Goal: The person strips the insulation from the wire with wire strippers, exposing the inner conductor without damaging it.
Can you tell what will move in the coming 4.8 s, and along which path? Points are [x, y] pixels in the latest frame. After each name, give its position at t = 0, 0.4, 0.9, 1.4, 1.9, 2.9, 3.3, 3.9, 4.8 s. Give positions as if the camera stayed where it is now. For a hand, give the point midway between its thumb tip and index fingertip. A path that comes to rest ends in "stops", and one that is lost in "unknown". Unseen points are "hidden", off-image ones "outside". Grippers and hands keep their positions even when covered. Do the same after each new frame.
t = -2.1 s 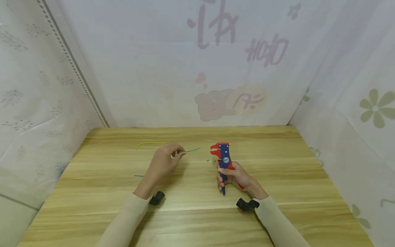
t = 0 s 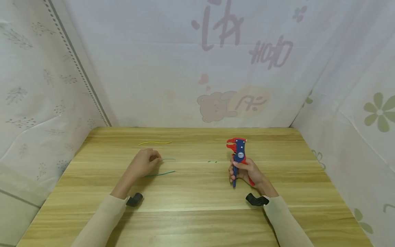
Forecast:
green wire: [160, 160] [163, 164] [167, 164] [162, 168] stops
left hand: [156, 162] [156, 164] [157, 164] [159, 154] [158, 144] [156, 145] [155, 145] [156, 145] [156, 150]

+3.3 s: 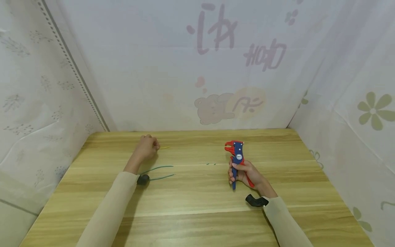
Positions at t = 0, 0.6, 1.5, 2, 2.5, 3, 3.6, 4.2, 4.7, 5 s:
red and blue wire stripper: [238, 159] [238, 159] [238, 159] [237, 159] [238, 159] [237, 159] [234, 160] [231, 162] [227, 165] [225, 166]
yellow wire: [157, 148] [157, 148] [158, 151] [162, 152] [167, 153] [174, 155] [179, 157] [185, 159] [188, 160] [189, 161]
left hand: [153, 149] [154, 149] [154, 153] [159, 154] [166, 155] [172, 156] [178, 158] [183, 161] [186, 162] [186, 163]
right hand: [228, 166] [228, 166] [227, 167] [227, 167] [226, 167] [226, 167] [224, 169] [220, 171] [217, 174] [215, 176]

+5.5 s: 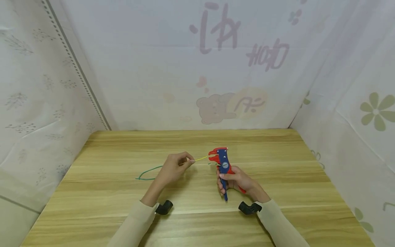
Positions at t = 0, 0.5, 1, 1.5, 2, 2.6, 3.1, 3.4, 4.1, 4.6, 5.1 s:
yellow wire: [192, 161] [194, 162] [195, 162] [195, 162] [195, 162] [195, 162] [194, 162] [194, 162] [195, 164] [190, 161] [184, 159]

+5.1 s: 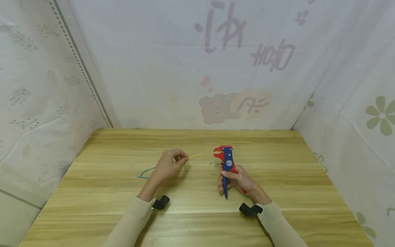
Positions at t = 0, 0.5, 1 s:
yellow wire: [186, 158] [180, 155] [173, 154]
left hand: [184, 161] [176, 158] [171, 156]
right hand: [217, 176] [220, 172] [223, 169]

